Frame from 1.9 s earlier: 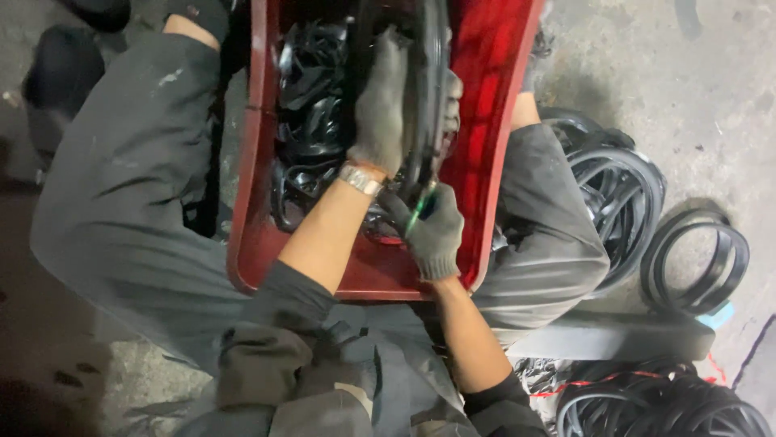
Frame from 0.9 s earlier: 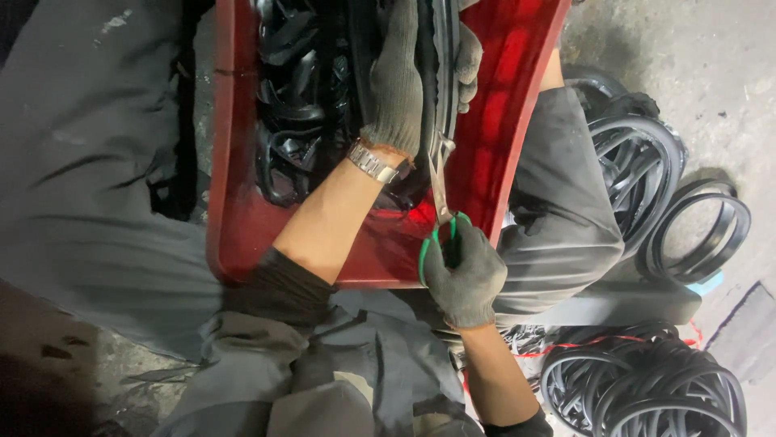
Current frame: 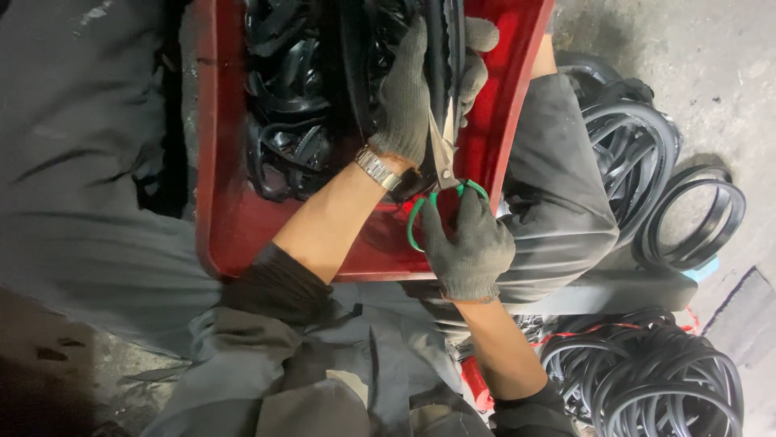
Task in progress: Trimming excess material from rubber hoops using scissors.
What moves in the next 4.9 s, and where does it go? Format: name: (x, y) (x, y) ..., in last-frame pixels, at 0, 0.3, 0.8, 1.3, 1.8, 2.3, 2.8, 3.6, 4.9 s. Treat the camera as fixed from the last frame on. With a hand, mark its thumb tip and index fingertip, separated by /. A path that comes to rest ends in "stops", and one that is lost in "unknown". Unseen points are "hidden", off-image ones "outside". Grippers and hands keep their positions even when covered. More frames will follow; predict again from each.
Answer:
green-handled scissors: (446, 177) (444, 174) (446, 162) (446, 171) (446, 148) (447, 137) (459, 133) (454, 186) (438, 158)
left hand: (420, 19)/(486, 36) (426, 19)/(485, 42) (420, 26)/(475, 51) (421, 31)/(471, 63) (420, 41)/(470, 70) (428, 40)/(470, 73) (428, 45)/(469, 87) outside/(486, 55) (407, 18)/(463, 28)
right hand: (423, 201)/(452, 197) (424, 199)/(454, 190) (426, 189)/(456, 178) (428, 195)/(452, 193) (424, 175)/(454, 170) (427, 163)/(456, 160) (445, 161)/(461, 163) (431, 209)/(458, 202) (416, 180)/(446, 172)

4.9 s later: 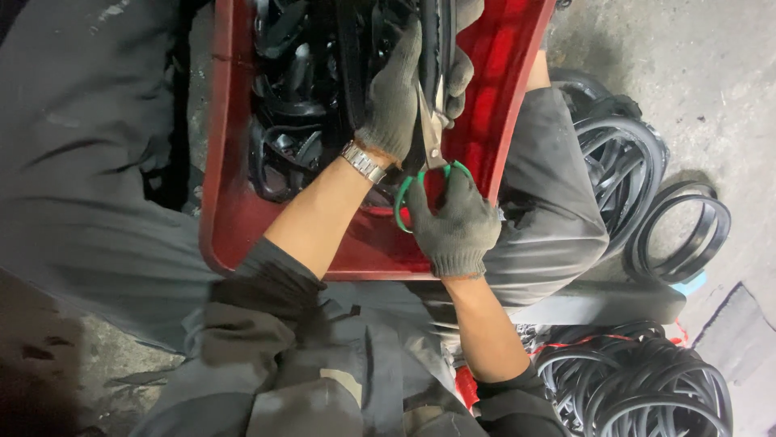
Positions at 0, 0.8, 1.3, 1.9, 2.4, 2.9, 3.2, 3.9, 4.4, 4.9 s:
black rubber hoop: (434, 67) (434, 61) (432, 72) (435, 58) (429, 70) (433, 82) (414, 89) (425, 73) (426, 69) (435, 92)
green-handled scissors: (434, 158) (436, 142) (446, 129) (439, 139) (446, 114) (503, 121) (475, 153) (440, 154) (439, 147) (491, 141)
left hand: (407, 22)/(459, 34) (415, 32)/(472, 28) (419, 35)/(473, 35) (417, 45)/(470, 56) (420, 51)/(469, 61) (412, 48)/(468, 85) (384, 31)/(458, 28) (408, 48)/(468, 66) (408, 51)/(466, 60) (409, 55)/(473, 80)
right hand: (412, 179)/(442, 171) (413, 168)/(441, 166) (430, 156)/(450, 159) (420, 163)/(445, 159) (427, 143)/(452, 140) (500, 133)/(486, 133) (469, 170)/(473, 159) (420, 179)/(449, 177) (419, 175)/(449, 167) (479, 164)/(478, 155)

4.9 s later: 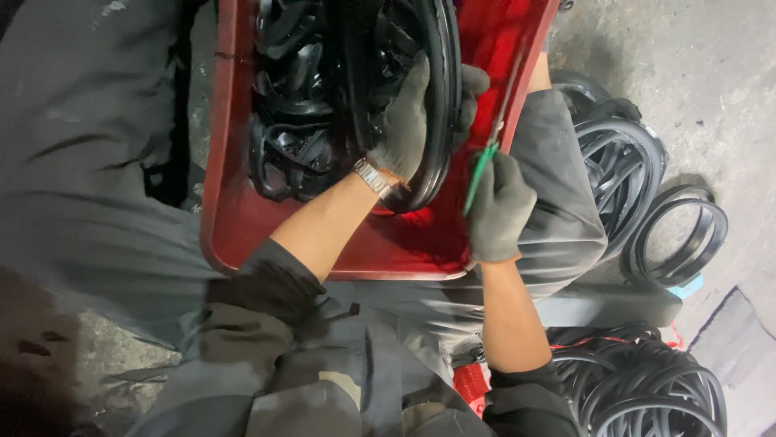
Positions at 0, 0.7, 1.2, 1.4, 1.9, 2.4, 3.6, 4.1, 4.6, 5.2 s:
black rubber hoop: (439, 91) (418, 91) (418, 87) (418, 83) (423, 96) (429, 82) (413, 98) (440, 82) (418, 69) (420, 70)
green-handled scissors: (493, 141) (438, 180) (431, 181) (431, 178) (469, 175) (446, 162) (472, 160) (444, 189) (427, 155) (430, 147)
left hand: (414, 53)/(477, 79) (391, 31)/(466, 34) (388, 26)/(459, 26) (385, 23)/(458, 25) (393, 25)/(465, 34) (411, 50)/(469, 68) (374, 29)/(449, 60) (413, 37)/(498, 26) (398, 32)/(464, 40) (400, 36)/(462, 42)
right hand: (481, 164)/(481, 155) (428, 203)/(456, 186) (414, 206)/(445, 193) (416, 203)/(447, 189) (459, 196)/(468, 181) (431, 189)/(464, 170) (469, 180)/(474, 167) (433, 211)/(452, 196) (412, 180)/(445, 164) (408, 173)/(444, 163)

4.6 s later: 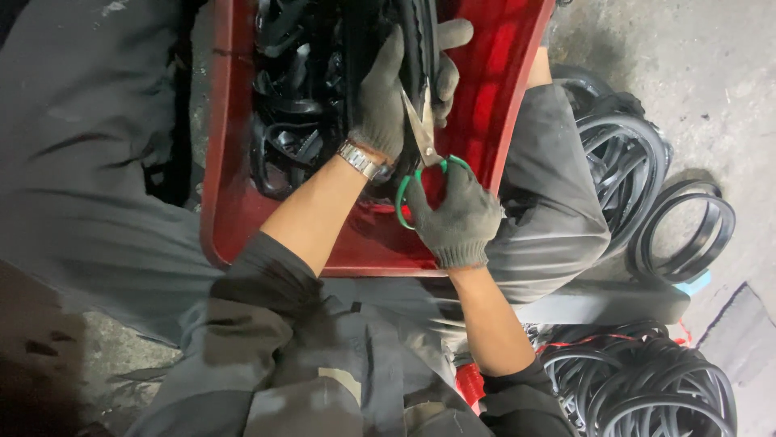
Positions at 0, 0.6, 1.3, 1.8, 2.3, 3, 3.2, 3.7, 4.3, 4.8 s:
green-handled scissors: (428, 154) (431, 146) (434, 143) (441, 144) (437, 133) (440, 112) (442, 106) (440, 136) (435, 122) (436, 115)
left hand: (397, 29)/(464, 37) (399, 34)/(462, 39) (406, 38)/(465, 42) (404, 39)/(461, 45) (411, 53)/(460, 56) (416, 46)/(460, 51) (408, 38)/(463, 55) (402, 32)/(456, 26) (398, 35)/(449, 27) (395, 30)/(446, 27)
right hand: (413, 179)/(446, 163) (409, 172)/(445, 161) (413, 170)/(441, 163) (427, 167)/(447, 158) (416, 160)/(452, 146) (420, 140)/(449, 138) (424, 136)/(450, 133) (422, 162)/(450, 155) (413, 151)/(449, 146) (421, 145)/(449, 135)

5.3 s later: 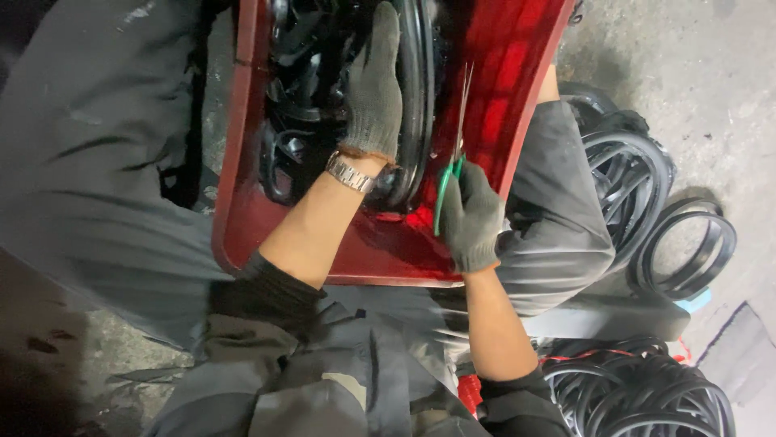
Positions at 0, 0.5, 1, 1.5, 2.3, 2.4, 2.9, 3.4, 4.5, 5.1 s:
black rubber hoop: (412, 91) (381, 84) (371, 79) (371, 81) (381, 74) (385, 75) (404, 69) (391, 86) (403, 65) (400, 67)
green-handled scissors: (457, 155) (400, 181) (391, 163) (386, 156) (399, 90) (404, 83) (426, 32) (427, 101) (407, 140) (402, 154)
left hand: (385, 26)/(414, 13) (354, 11)/(369, 5) (340, 7)/(374, 23) outside/(374, 19) (360, 11)/outside (359, 10)/outside (394, 29)/outside (376, 5)/(393, 27) (392, 13)/outside (388, 10)/outside
right hand: (452, 174)/(454, 166) (394, 209)/(408, 192) (381, 190)/(397, 180) (378, 181)/(391, 176) (394, 111)/(410, 130) (398, 99)/(411, 126) (429, 34)/(437, 76) (431, 115)/(409, 126) (397, 165)/(409, 163) (389, 178)/(404, 172)

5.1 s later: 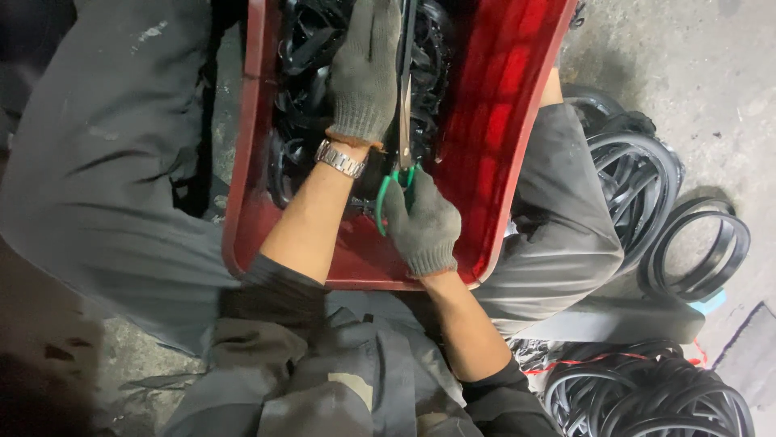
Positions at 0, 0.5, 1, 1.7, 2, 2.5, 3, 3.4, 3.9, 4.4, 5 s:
black rubber hoop: (401, 73) (408, 75) (414, 80) (424, 89) (422, 108) (432, 101) (413, 84) (412, 76) (411, 81) (416, 74) (409, 108)
green-handled scissors: (404, 158) (419, 116) (438, 70) (458, 56) (455, 135) (436, 172) (405, 170) (413, 136) (427, 81) (443, 21) (451, 115)
left hand: (387, 18)/outside (397, 26)/outside (406, 34)/outside (393, 24)/(396, 2) (434, 30)/(430, 23) (443, 60)/(423, 20) (403, 39)/outside (405, 45)/outside (402, 38)/outside (412, 37)/outside (414, 28)/(416, 44)
right hand: (391, 181)/(406, 176) (405, 138)/(422, 150) (433, 76)/(441, 110) (463, 59)/(445, 93) (458, 149)/(434, 164) (433, 188)/(421, 184) (397, 190)/(401, 191) (404, 156)/(413, 170) (424, 95)/(425, 124) (447, 19)/(451, 65) (455, 130)/(433, 142)

